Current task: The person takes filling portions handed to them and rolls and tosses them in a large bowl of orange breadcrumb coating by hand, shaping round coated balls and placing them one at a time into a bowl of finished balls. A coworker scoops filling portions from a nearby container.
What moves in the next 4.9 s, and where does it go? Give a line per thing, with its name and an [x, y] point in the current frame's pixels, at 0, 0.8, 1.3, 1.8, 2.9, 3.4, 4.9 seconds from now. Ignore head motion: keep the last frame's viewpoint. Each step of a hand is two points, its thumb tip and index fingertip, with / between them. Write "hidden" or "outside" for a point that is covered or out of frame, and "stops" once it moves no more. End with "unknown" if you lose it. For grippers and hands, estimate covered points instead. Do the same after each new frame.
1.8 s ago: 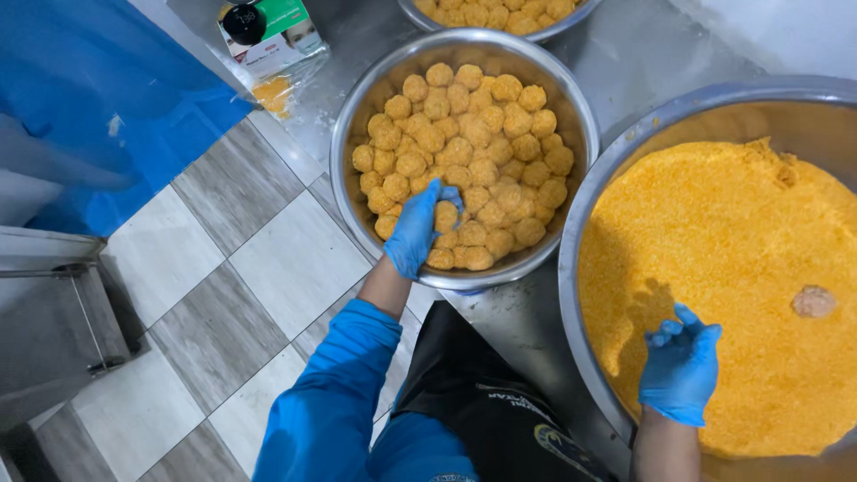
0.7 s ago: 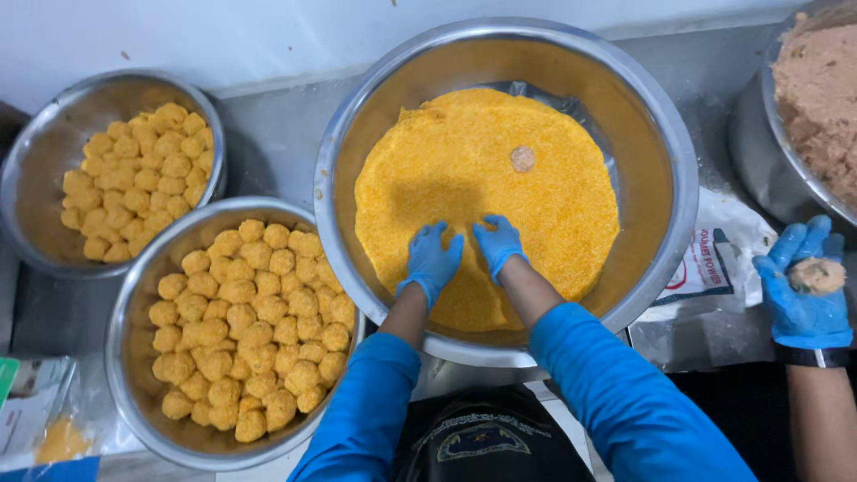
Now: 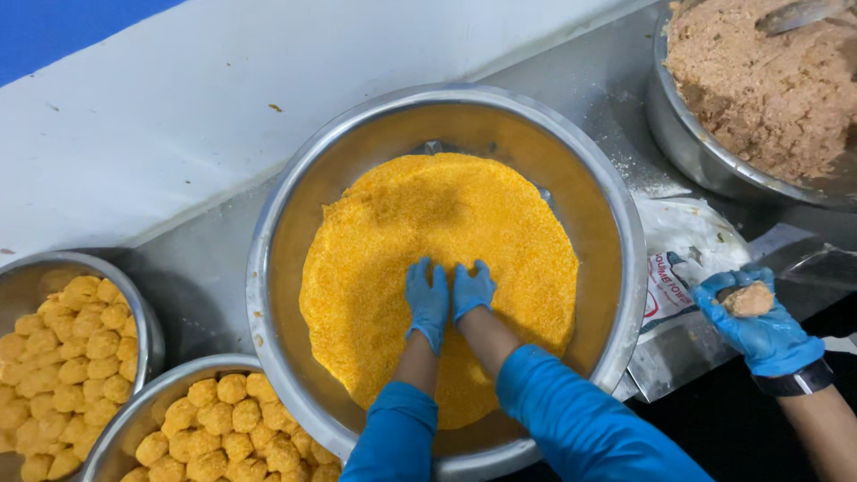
round filling ball: hidden hidden [447, 310] [433, 313] [453, 333] [456, 339] hidden
left hand: [440, 262]/[425, 251] [443, 375]/[426, 326] [421, 287]/[441, 276] [423, 280]/[453, 269] [418, 306]/[436, 284] [425, 320]/[430, 292] [405, 320]/[431, 301]
right hand: [459, 258]/[480, 255] [438, 286]/[438, 247] [473, 272]/[452, 279] [443, 290]/[440, 289] [472, 279]/[444, 299] [476, 290]/[445, 301] [428, 311]/[426, 314]

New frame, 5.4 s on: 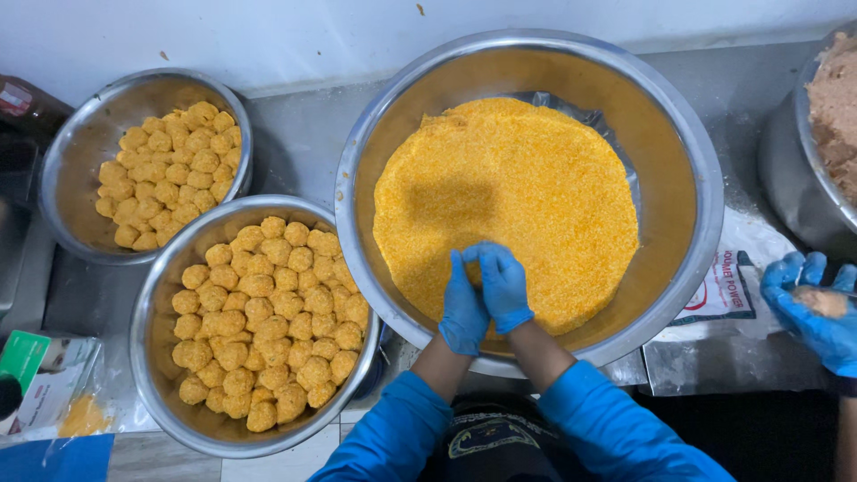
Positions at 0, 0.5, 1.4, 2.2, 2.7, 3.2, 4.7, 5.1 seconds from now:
left hand: [456, 259]/[485, 253] [451, 258]/[483, 259] [529, 254]/[517, 240] [484, 200]/[515, 201] [481, 222]/[502, 217] [353, 292]/[353, 289] [455, 252]/[448, 240] [501, 252]/[487, 239]
right hand: [490, 250]/[478, 251] [461, 266]/[467, 266] [540, 242]/[509, 247] [471, 198]/[471, 212] [482, 234]/[478, 241] [480, 285]/[470, 260] [490, 286]/[503, 266] [511, 266]/[538, 268]

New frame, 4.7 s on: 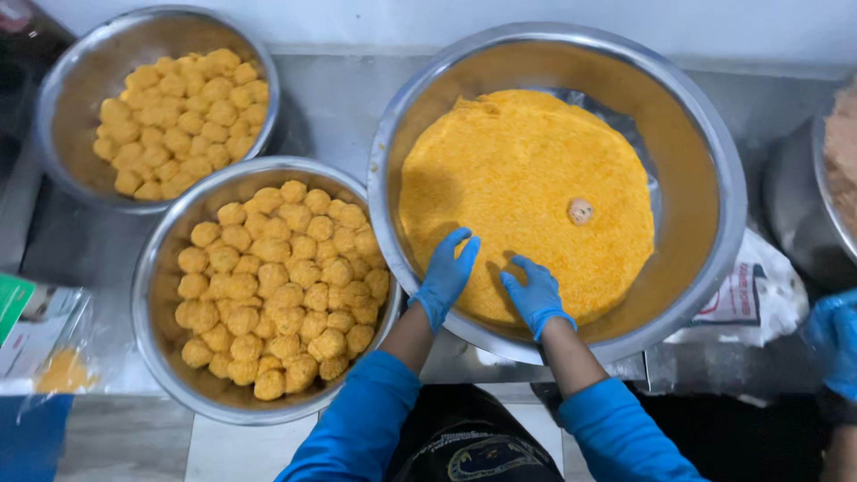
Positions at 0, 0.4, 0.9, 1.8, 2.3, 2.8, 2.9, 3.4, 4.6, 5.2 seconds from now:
round filling ball: [580, 210] [580, 210] hidden hidden hidden [493, 266] [497, 270] hidden [509, 274] hidden
left hand: [478, 239]/[469, 226] [518, 245]/[503, 230] [519, 271]/[516, 254] [495, 278]/[470, 258] [458, 236]/[479, 233] [467, 231]/[490, 232] [478, 234]/[498, 237] [492, 240]/[519, 242] [494, 238]/[518, 246] [488, 241]/[512, 242]
right hand: [503, 277]/[516, 259] [525, 260]/[548, 265] [577, 252]/[603, 263] [531, 222]/[561, 198] [493, 257]/[499, 240] [518, 253]/[510, 253] [524, 250]/[504, 250] [512, 252]/[507, 251] [543, 262]/[518, 252] [508, 253]/[499, 250]

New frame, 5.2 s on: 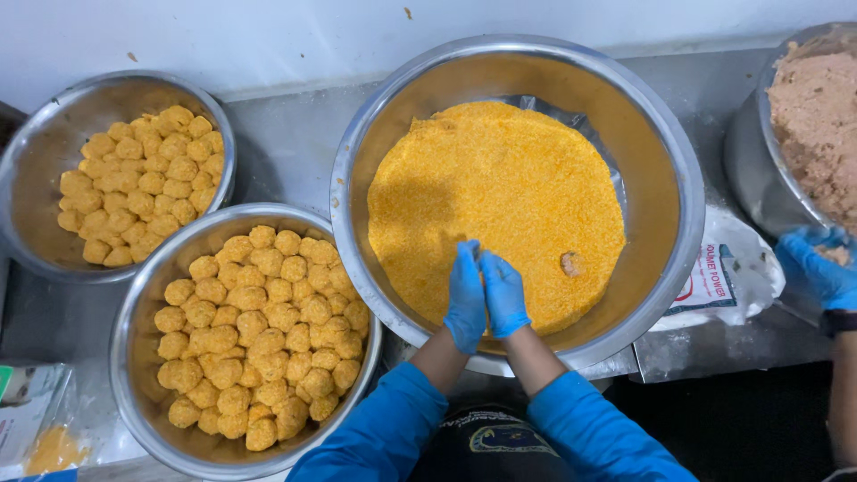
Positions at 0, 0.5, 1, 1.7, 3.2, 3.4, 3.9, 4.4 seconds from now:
left hand: [462, 252]/[486, 249] [466, 255]/[490, 245] [475, 251]/[506, 248] [520, 243]/[520, 236] [509, 250]/[477, 240] [539, 252]/[520, 249] [525, 265]/[508, 252] [488, 326]/[467, 284]
right hand: [484, 261]/[475, 258] [504, 254]/[488, 261] [512, 260]/[500, 265] [546, 231]/[523, 235] [507, 257]/[492, 257] [535, 265]/[508, 255] [545, 285]/[516, 276] [524, 280]/[559, 251]

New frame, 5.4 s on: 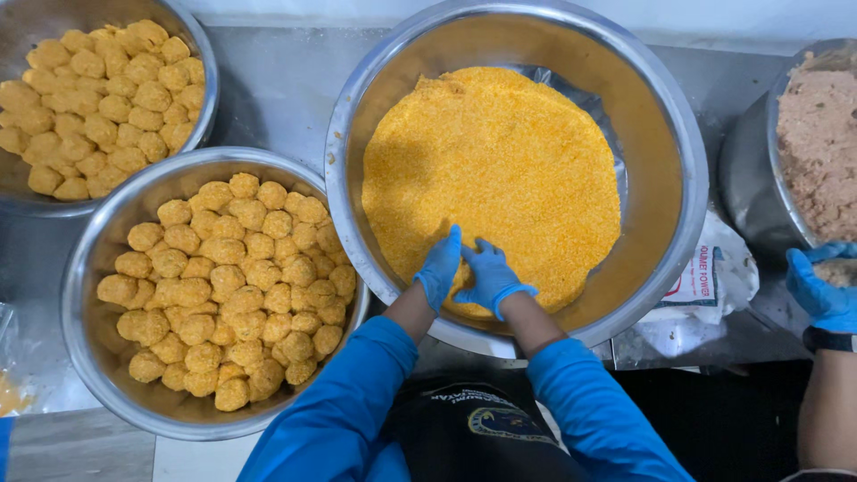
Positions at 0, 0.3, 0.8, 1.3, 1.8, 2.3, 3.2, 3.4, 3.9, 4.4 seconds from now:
round filling ball: hidden [486, 255] [510, 258] [500, 263] hidden hidden hidden [499, 274] [507, 271] [514, 259]
left hand: [459, 220]/[473, 238] [464, 229]/[486, 240] [488, 234]/[497, 229] [475, 233]/[503, 230] [471, 237]/[496, 235] [478, 242]/[500, 239] [481, 242]/[502, 233] [478, 236]/[509, 251] [494, 238]/[516, 247] [505, 240]/[513, 229]
right hand: [464, 297]/[464, 247] [468, 274]/[469, 246] [530, 230]/[500, 233] [523, 239]/[498, 239] [505, 242]/[488, 248] [501, 252]/[486, 255] [508, 246]/[487, 253] [533, 259]/[512, 245] [537, 258]/[517, 243] [545, 251]/[525, 234]

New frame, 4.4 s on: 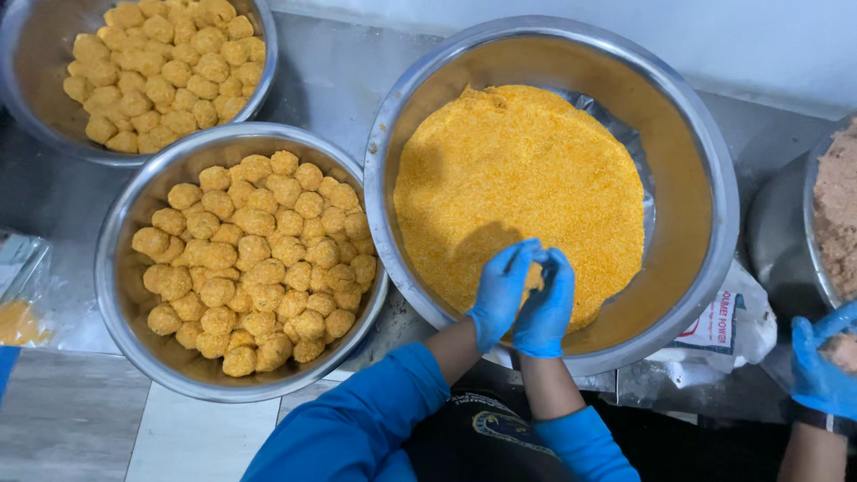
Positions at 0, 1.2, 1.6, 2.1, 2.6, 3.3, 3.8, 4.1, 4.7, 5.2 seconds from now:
round filling ball: hidden hidden hidden hidden [551, 222] [551, 222] [551, 222] [540, 234] [516, 259] hidden
left hand: [527, 257]/[536, 248] [259, 251]/[270, 246] [494, 267]/[494, 241] [501, 253]/[502, 258] [473, 254]/[482, 257] [490, 236]/[469, 209] [514, 238]/[512, 225] [479, 271]/[457, 256] [500, 239]/[525, 247] [488, 231]/[513, 241]
right hand: [566, 274]/[547, 255] [503, 296]/[496, 287] [507, 291]/[502, 280] [502, 283]/[499, 282] [481, 290]/[484, 287] [479, 267]/[500, 255] [544, 242]/[540, 242] [539, 210]/[566, 206] [518, 267]/[522, 246] [535, 251]/[518, 242]

